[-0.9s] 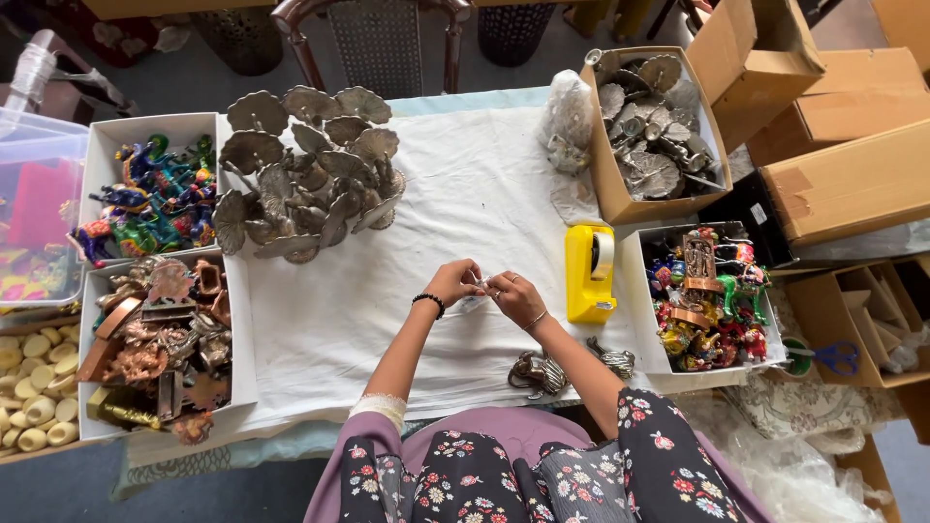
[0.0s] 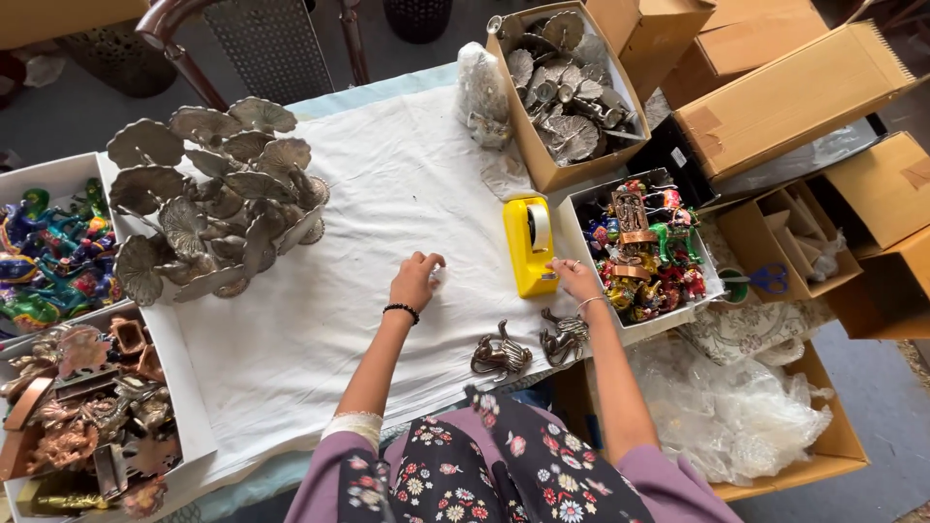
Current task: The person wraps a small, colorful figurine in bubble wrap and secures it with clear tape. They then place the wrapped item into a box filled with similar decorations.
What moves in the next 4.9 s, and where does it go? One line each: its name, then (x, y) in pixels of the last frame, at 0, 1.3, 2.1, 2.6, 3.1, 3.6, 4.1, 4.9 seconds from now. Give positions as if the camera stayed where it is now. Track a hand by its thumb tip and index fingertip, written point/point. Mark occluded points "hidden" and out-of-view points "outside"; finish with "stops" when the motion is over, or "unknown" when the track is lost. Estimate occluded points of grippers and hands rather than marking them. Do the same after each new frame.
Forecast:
small colorful figurine in bubble wrap: (434, 276) (423, 280) (422, 282) (420, 286) (408, 290) (417, 284) (431, 283) (391, 275)
left hand: (434, 283)/(440, 266) (424, 285)/(422, 266) (423, 285)/(417, 265) (423, 287)/(411, 267) (406, 298)/(391, 278) (418, 302)/(399, 278) (420, 293)/(416, 273) (345, 252)/(380, 253)
right hand: (555, 259)/(548, 264) (550, 288)/(551, 292) (523, 300)/(526, 298) (426, 278)/(428, 279) (407, 289)/(411, 283) (416, 285)/(421, 266) (431, 284)/(430, 276) (404, 252)/(393, 251)

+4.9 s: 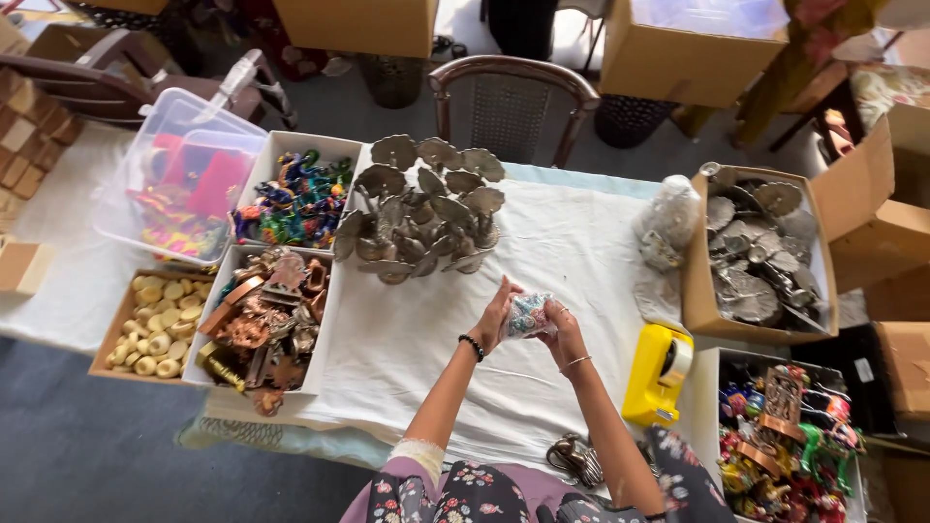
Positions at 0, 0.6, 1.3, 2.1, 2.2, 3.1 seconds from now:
left hand: (505, 278)/(527, 293) (535, 303)/(538, 289) (539, 321)/(542, 318) (531, 306)/(521, 310) stops
right hand: (551, 302)/(539, 296) (548, 336)/(565, 315) (671, 405)/(683, 403) (672, 398)/(668, 398) (672, 399)/(669, 399) (678, 422)/(669, 419)

